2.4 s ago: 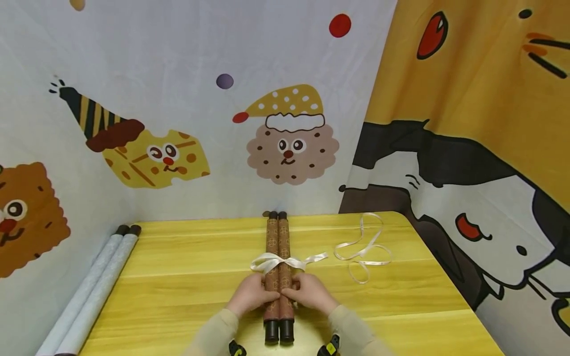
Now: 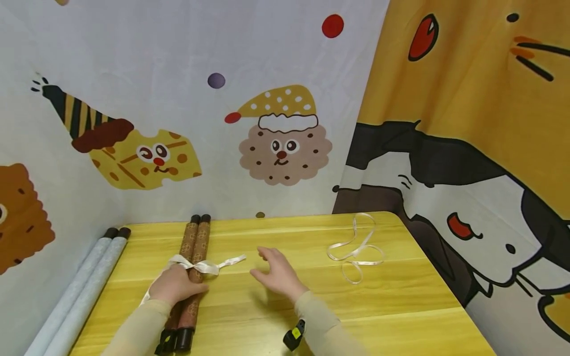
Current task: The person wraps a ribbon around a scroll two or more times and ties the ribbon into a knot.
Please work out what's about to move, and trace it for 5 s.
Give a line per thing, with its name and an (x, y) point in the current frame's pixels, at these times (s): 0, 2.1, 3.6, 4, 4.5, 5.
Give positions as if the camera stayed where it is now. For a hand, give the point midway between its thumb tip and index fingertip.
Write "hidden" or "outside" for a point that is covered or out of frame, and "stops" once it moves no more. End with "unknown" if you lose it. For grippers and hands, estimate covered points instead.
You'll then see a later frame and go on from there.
brown scroll tied with a bow: (189, 276) (144, 278) stops
left hand: (198, 288) (150, 280) (218, 251) (252, 253) (278, 261) (280, 268)
right hand: (255, 261) (366, 254) (341, 233) (323, 240) (296, 261) (288, 266)

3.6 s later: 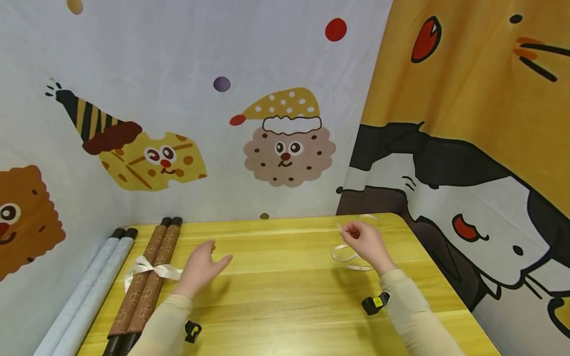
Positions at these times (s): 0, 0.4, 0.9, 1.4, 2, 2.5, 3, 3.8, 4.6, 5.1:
long cream ribbon: (354, 253) (364, 243) (358, 250) (356, 255) (329, 267) (332, 265) (324, 274) (300, 244) (298, 230) (291, 253)
left hand: (223, 251) (257, 253) (282, 262) (284, 268) (264, 268) (246, 271) (232, 268) (176, 258) (138, 246) (138, 250)
right hand: (344, 234) (327, 240) (300, 262) (292, 267) (326, 248) (356, 241) (355, 242) (392, 238) (423, 224) (417, 245)

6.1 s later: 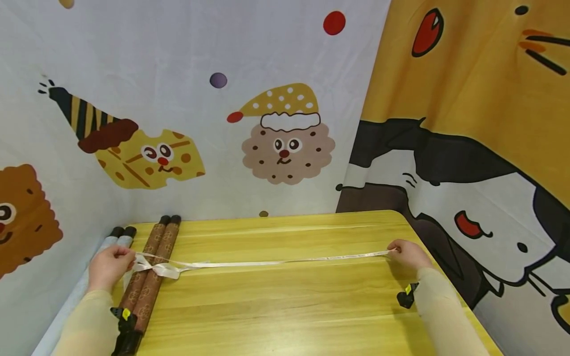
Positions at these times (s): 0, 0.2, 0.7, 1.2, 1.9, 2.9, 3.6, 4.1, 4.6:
light blue scroll: (82, 287) (82, 287) (82, 287) (82, 287) (82, 287) (82, 287) (91, 284) (92, 284) (97, 271)
left hand: (130, 256) (130, 256) (120, 255) (117, 255) (115, 257) (96, 273) (90, 303) (96, 305) (101, 288)
right hand: (392, 253) (390, 253) (388, 259) (388, 259) (386, 260) (383, 260) stops

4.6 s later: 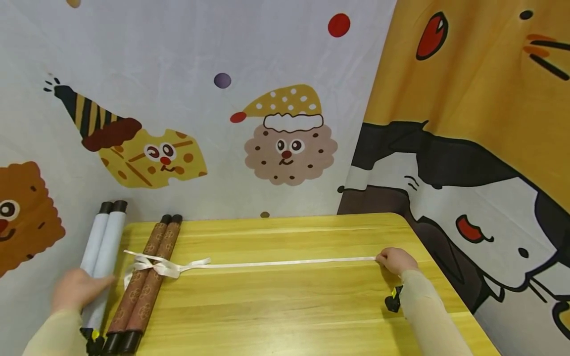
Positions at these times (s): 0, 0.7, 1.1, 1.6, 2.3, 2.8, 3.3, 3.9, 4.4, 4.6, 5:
light blue scroll: (99, 269) (166, 253) (224, 267) (258, 269) (273, 271) stops
left hand: (102, 286) (169, 251) (229, 262) (263, 264) (275, 263) (272, 263) (236, 261) (222, 267) (220, 252) (211, 251) (196, 246)
right hand: (382, 263) (382, 263) (381, 263) (380, 262) (378, 262) (378, 262) (378, 262) (377, 256) (376, 237) (375, 238) (366, 243)

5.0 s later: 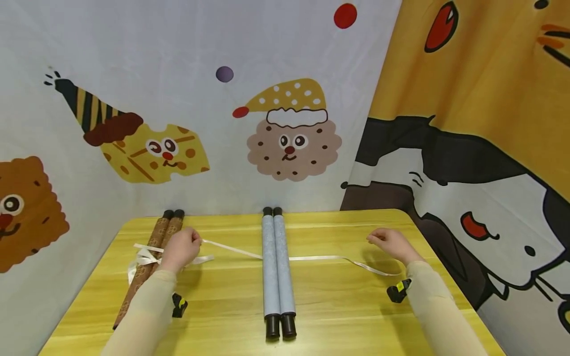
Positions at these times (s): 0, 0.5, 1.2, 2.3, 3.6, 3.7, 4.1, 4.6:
left hand: (199, 242) (195, 236) (192, 243) (204, 262) (222, 262) (223, 260) (229, 253) (232, 253)
right hand: (370, 240) (354, 253) (338, 261) (345, 254) (343, 257) (345, 258) (342, 253) (334, 253)

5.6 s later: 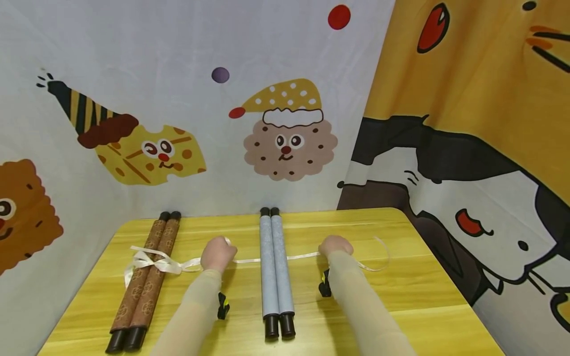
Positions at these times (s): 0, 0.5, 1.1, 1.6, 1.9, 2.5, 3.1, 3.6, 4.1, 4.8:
long cream ribbon: (290, 257) (290, 259) (291, 258) (291, 256) (290, 253) (287, 242) (281, 234) (281, 230) (282, 227) (278, 234)
left hand: (230, 255) (230, 256) (228, 247) (236, 235) (243, 230) (266, 234) (277, 233) (283, 233) (292, 237) (287, 245)
right hand: (327, 252) (323, 253) (317, 240) (315, 232) (312, 226) (292, 210) (282, 200) (280, 196) (278, 189) (271, 200)

